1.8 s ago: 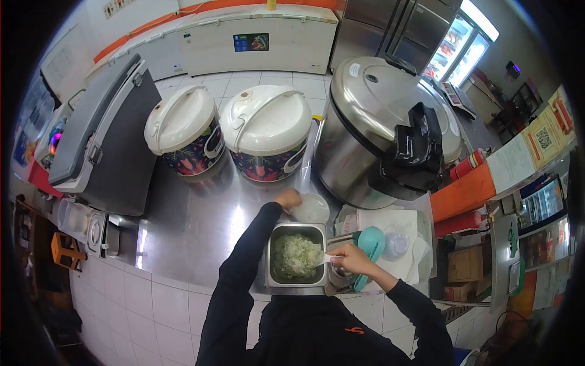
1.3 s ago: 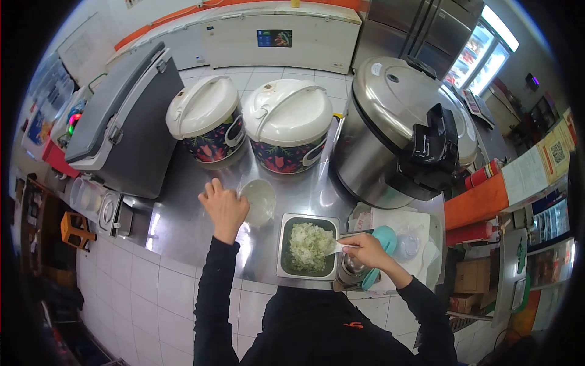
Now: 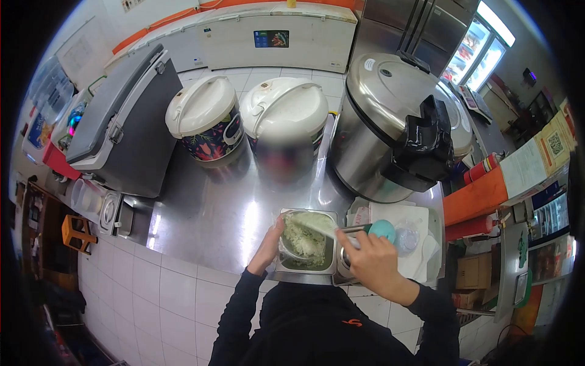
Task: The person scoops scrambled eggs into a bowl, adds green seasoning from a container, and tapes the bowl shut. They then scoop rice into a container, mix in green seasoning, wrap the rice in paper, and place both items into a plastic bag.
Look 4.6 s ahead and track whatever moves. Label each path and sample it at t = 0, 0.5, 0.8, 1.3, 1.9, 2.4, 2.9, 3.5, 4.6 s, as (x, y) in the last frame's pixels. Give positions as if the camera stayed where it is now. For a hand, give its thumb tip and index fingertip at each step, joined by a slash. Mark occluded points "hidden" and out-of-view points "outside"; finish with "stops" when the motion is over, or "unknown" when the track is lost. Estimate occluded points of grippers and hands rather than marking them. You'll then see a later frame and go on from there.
small translucent bowl: (302, 238) (284, 228) (285, 226) (281, 228) (303, 238) (298, 240) (288, 241) (291, 243) (202, 312)
white rice paddle: (327, 231) (314, 228) (314, 240) (318, 248) (318, 241) (315, 251) (305, 247) (313, 254) (175, 245)
square steel pan: (307, 242) (307, 242) (307, 242) (307, 242) (307, 242) (307, 242) (307, 242) (307, 242) (168, 225)
portion of green seasoned rice: (303, 236) (287, 227) (287, 224) (285, 226) (304, 237) (296, 239) (287, 238) (291, 243) (205, 311)
left hand: (279, 216)/(295, 215) (263, 225)/(273, 220) (263, 227)/(271, 218) (257, 232)/(266, 222) (291, 223)/(284, 219) (285, 225)/(290, 220) (269, 226)/(277, 218) (270, 231)/(282, 219) (178, 321)/(187, 307)
right hand: (357, 251)/(342, 230) (332, 241)/(329, 232) (328, 247)/(326, 241) (331, 248)/(327, 245) (336, 267)/(330, 249) (325, 272)/(320, 255) (319, 271)/(312, 252) (324, 251)/(330, 266) (179, 232)/(180, 220)

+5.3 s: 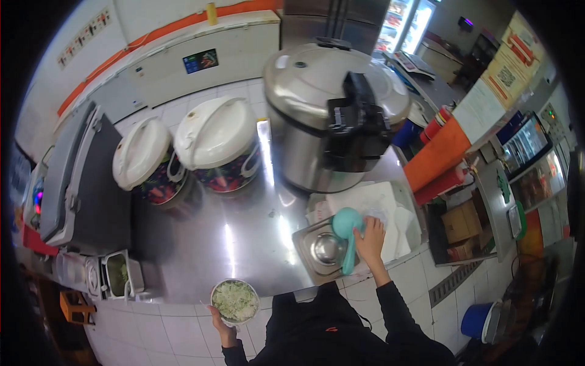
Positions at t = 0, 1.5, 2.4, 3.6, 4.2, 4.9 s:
small translucent bowl: (234, 301) (259, 313) (387, 216) (120, 270) (112, 273) (112, 273)
square steel lid: (324, 249) (324, 249) (324, 249) (324, 249) (255, 262) (101, 286)
teal plastic rice scoop: (348, 232) (348, 232) (348, 232) (348, 232) (289, 241) (288, 242)
portion of green seasoned rice: (234, 300) (252, 311) (380, 218) (374, 223) stops
plastic-wrapped round mold: (376, 220) (376, 220) (411, 204) stops
left hand: (206, 306)/(216, 290) (227, 324)/(240, 302) (394, 231)/(392, 212) (131, 270)/(110, 265) (238, 279)/(231, 279) (130, 290)/(124, 286)
right hand: (353, 229)/(361, 219) (330, 235)/(332, 221) (421, 196)/(420, 194) (367, 248)/(362, 244) (310, 265)/(304, 252) (302, 262)/(298, 245)

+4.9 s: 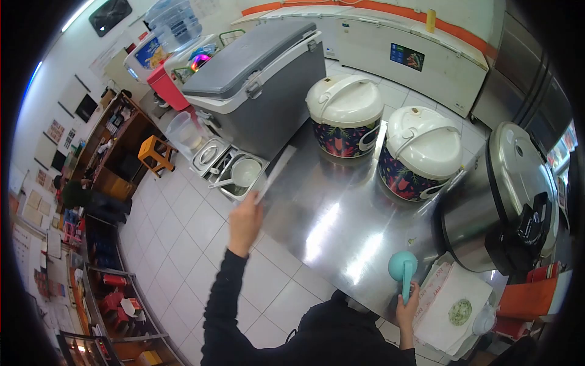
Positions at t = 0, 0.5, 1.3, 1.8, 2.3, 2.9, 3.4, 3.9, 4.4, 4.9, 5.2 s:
square steel lid: (260, 188) (242, 173) stops
portion of green seasoned rice: (460, 312) (460, 312) (460, 312) (460, 312) (460, 312) (453, 323) (449, 319) stops
white wrapping paper sheet: (456, 309) (456, 309) (456, 309) (458, 311) (456, 311) (452, 320) (445, 318) (447, 316) (447, 321) stops
left hand: (262, 204)/(258, 196) (248, 198)/(245, 182) (434, 334)/(441, 325) (438, 326)/(438, 324) (428, 326)/(437, 322) (419, 335)/(425, 334) (428, 308)/(429, 301) (439, 347)/(452, 331) (434, 347)/(448, 335) (432, 336)/(443, 328) (431, 321)/(436, 317)
right hand: (401, 297)/(412, 282) (397, 297)/(407, 282) (461, 347)/(465, 342) (447, 342)/(451, 337) (450, 339)/(454, 337) (460, 349)/(459, 348) (463, 329)/(464, 326) (464, 298)/(466, 294) (454, 335)/(454, 334) (450, 343)/(455, 336) (456, 332)/(461, 326)

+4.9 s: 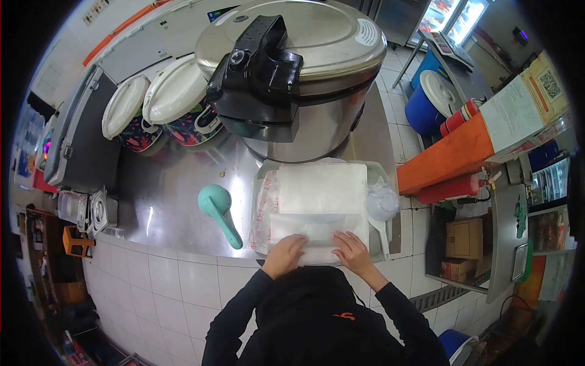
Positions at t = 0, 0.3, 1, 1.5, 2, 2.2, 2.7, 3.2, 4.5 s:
portion of green seasoned rice: (317, 230) (317, 228) (317, 228) (298, 226) (203, 287) (183, 320) (154, 354) (123, 360) outside
white wrapping paper sheet: (316, 229) (317, 228) (317, 227) (299, 226) (200, 289) (180, 323) (152, 357) (121, 361) outside
left hand: (300, 253)/(305, 239) (292, 238)/(294, 231) (300, 237)/(302, 227) (300, 242)/(290, 229) (198, 298)/(195, 282) (180, 330)/(175, 319) (150, 362)/(149, 353) (120, 363)/(121, 363) outside
right hand: (336, 250)/(335, 240) (342, 233)/(340, 224) (333, 237)/(335, 225) (301, 236)/(308, 213) (228, 240)/(229, 213) (224, 230)/(220, 210) (235, 222)/(231, 204) (114, 324)/(109, 322) (115, 365)/(115, 364)

